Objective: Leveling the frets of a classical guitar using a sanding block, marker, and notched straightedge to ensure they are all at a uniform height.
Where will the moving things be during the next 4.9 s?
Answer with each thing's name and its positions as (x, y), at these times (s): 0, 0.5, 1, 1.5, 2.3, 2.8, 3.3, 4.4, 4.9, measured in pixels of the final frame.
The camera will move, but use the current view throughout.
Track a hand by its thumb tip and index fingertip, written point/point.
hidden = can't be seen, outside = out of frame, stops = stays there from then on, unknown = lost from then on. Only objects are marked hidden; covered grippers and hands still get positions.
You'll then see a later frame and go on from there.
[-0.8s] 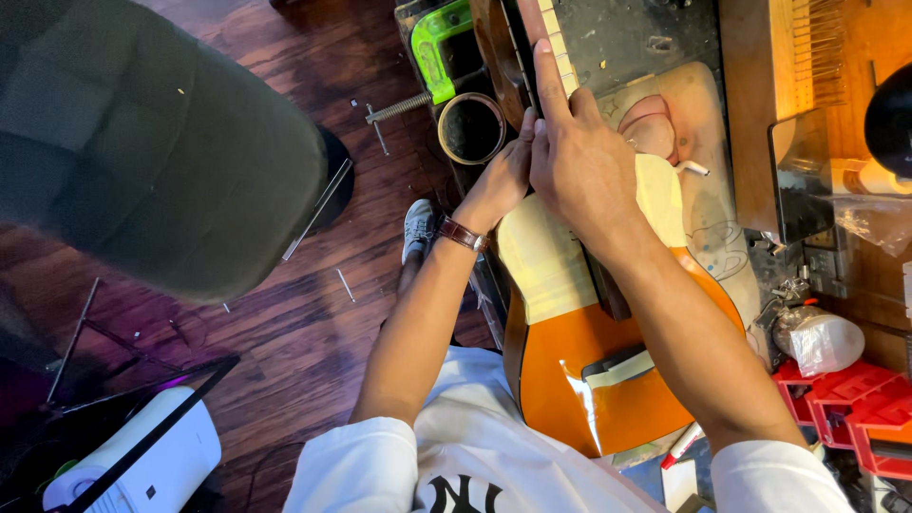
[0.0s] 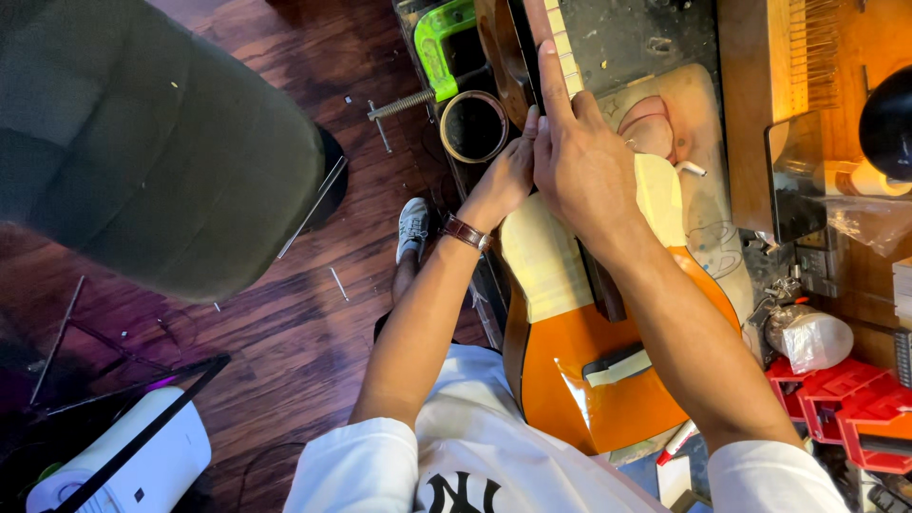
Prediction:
long wooden sanding block: (563, 115) (564, 110) (568, 111) (575, 106) (591, 117) (606, 106) (613, 105) (601, 114) (587, 119)
left hand: (540, 155)/(531, 112) (533, 153)/(532, 113) (534, 125)/(551, 153) (537, 114)/(558, 162) (542, 113)/(559, 124) (541, 108)/(544, 113) (543, 114)/(546, 121) (547, 103)/(551, 132) (538, 129)/(557, 140)
right hand: (543, 119)/(550, 44) (538, 112)/(548, 33) (544, 115)/(553, 37) (550, 114)/(561, 36) (566, 115)/(576, 35) (581, 108)/(590, 23) (590, 104)/(602, 21) (578, 115)/(581, 36) (565, 119)/(565, 40)

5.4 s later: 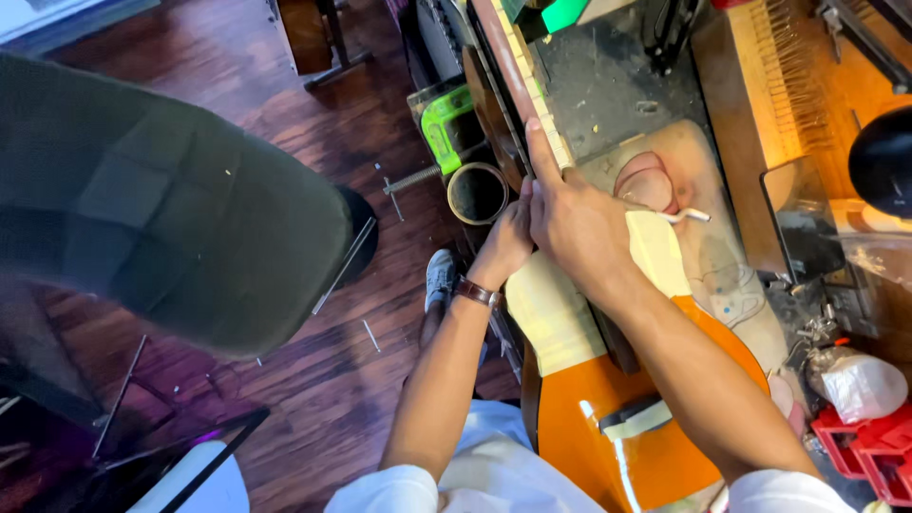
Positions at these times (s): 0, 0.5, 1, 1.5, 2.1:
left hand: (528, 194)/(544, 207) (543, 193)/(547, 195) (538, 191)/(545, 193) (535, 187)/(545, 195) (523, 179)/(534, 188)

